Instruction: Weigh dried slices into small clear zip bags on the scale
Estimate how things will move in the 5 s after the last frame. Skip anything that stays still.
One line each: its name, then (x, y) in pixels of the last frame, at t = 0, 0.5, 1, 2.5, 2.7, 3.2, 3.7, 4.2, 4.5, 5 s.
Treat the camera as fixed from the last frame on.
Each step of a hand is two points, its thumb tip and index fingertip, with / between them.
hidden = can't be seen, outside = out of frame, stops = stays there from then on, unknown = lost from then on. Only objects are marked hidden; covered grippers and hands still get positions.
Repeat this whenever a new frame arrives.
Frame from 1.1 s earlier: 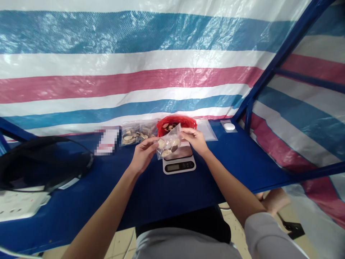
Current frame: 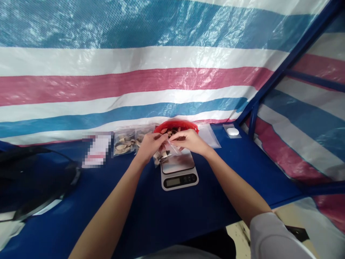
left hand: (171, 135)/(169, 143) (170, 134)/(170, 141) (172, 137)/(169, 142) (172, 140)/(171, 144) (172, 141)/(169, 145) (168, 139)/(166, 146) (167, 141)/(162, 147) (165, 142)/(162, 140) (170, 152)/(170, 133) (172, 151)/(174, 133)
right hand: (170, 144)/(168, 142) (170, 143)/(172, 147) (171, 143)/(175, 148) (171, 143)/(171, 146) (172, 142)/(172, 144) (173, 142)/(172, 144) (173, 144)/(174, 146) (176, 142)/(177, 145) (176, 141)/(175, 142) (169, 142)/(175, 147)

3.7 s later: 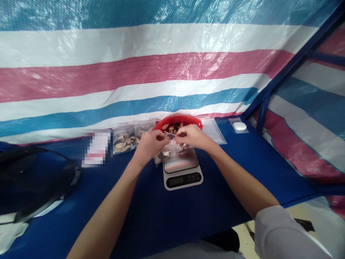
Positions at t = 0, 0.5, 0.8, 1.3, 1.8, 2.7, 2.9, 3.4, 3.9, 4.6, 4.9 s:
clear zip bag for dried slices: (169, 148) (169, 147) (171, 143) (172, 147) (170, 140) (170, 121) (172, 119) (178, 115) (176, 113) (177, 116) (176, 116)
left hand: (168, 139)/(163, 145) (166, 140)/(163, 137) (172, 151)/(171, 130) (174, 149)/(175, 130) (169, 147)/(166, 142) (164, 125)/(160, 122) (166, 120)/(164, 116) (173, 113)/(173, 109) (173, 110)/(173, 103) (173, 105)/(172, 106) (177, 107)/(175, 107)
right hand: (175, 141)/(176, 143) (178, 140)/(179, 142) (178, 139)/(177, 140) (170, 140)/(177, 145) (179, 136)/(176, 136) (183, 113)/(179, 112) (186, 114)/(183, 114) (189, 115)/(186, 116) (187, 115)/(184, 117) (186, 120)/(184, 122) (186, 121)/(184, 123)

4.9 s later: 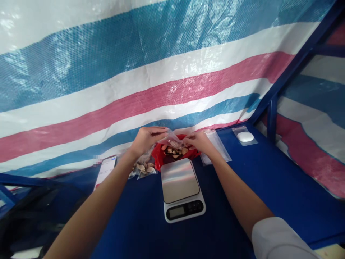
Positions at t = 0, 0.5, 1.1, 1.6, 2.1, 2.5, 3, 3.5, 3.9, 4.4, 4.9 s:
clear zip bag for dried slices: (172, 140) (173, 139) (174, 138) (172, 135) (166, 140) (159, 139) (165, 146) (174, 156) (178, 169) (181, 177) (192, 172)
left hand: (169, 135)/(169, 132) (162, 135)/(162, 136) (163, 135)/(161, 134) (159, 130)/(159, 131) (155, 136)/(155, 136) (148, 135)/(148, 135) (155, 146)/(155, 136) (163, 157)/(166, 156) (167, 166)/(167, 163) (188, 168)/(185, 170) (196, 165)/(194, 162)
right hand: (184, 141)/(182, 143) (186, 140)/(184, 142) (187, 136)/(187, 139) (184, 138)/(182, 140) (178, 142)/(177, 144) (175, 140)/(174, 142) (180, 142)/(180, 144) (190, 151)/(189, 146) (192, 159)/(191, 154) (193, 168)/(191, 160) (208, 162)/(204, 158)

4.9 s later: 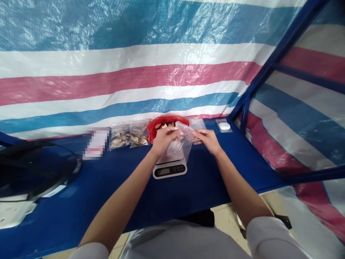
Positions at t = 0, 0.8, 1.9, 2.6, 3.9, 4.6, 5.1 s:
clear zip bag for dried slices: (179, 142) (199, 132) stops
left hand: (183, 131)/(182, 132) (189, 132)/(190, 129) (200, 146)/(198, 143) (199, 146)/(196, 143) (149, 153)/(149, 148) (150, 158)/(148, 148) (150, 158)/(149, 148)
right hand: (192, 133)/(190, 133) (204, 120)/(204, 120) (196, 128)/(194, 125) (194, 131)/(190, 127) (191, 148)/(188, 141) stops

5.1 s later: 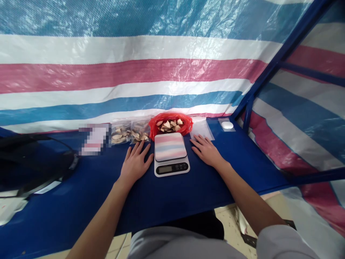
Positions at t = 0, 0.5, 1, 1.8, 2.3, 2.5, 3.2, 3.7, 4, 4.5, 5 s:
clear zip bag for dried slices: (140, 132) (140, 132) (140, 132) (140, 132) (138, 130) (138, 128) (164, 141) (165, 143) (164, 142) (161, 140) (158, 139)
left hand: (151, 155)/(150, 145) (151, 154)/(150, 146) (145, 142)/(148, 133) (145, 136)/(148, 135) (139, 131)/(143, 129) (134, 128)/(135, 126) (158, 140)/(156, 137) (153, 142)/(151, 136) (154, 138)/(153, 134) (165, 128)/(165, 133) (165, 125)/(163, 130)
right hand: (193, 148)/(190, 140) (193, 148)/(190, 141) (192, 144)/(190, 137) (192, 145)/(190, 139) (192, 145)/(190, 138) (193, 143)/(189, 138) (176, 132)/(173, 123) (178, 133)/(178, 130) (174, 131)/(173, 128) (165, 128)/(163, 124) (162, 127)/(161, 125)

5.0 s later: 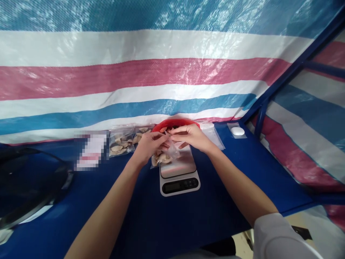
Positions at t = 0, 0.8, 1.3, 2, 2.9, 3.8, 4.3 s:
clear zip bag for dried slices: (165, 152) (167, 152) (167, 151) (170, 151) (170, 146) (171, 149) (165, 142)
left hand: (173, 136)/(170, 141) (172, 139)/(170, 144) (172, 136)/(167, 145) (164, 141)/(161, 145) (171, 154)/(169, 130) (170, 152)/(170, 133) (162, 146)/(160, 139)
right hand: (170, 138)/(168, 135) (174, 139)/(176, 140) (173, 141)/(173, 144) (174, 142)/(175, 142) (178, 138)/(176, 140) (171, 141)/(171, 146) (177, 134)/(176, 131)

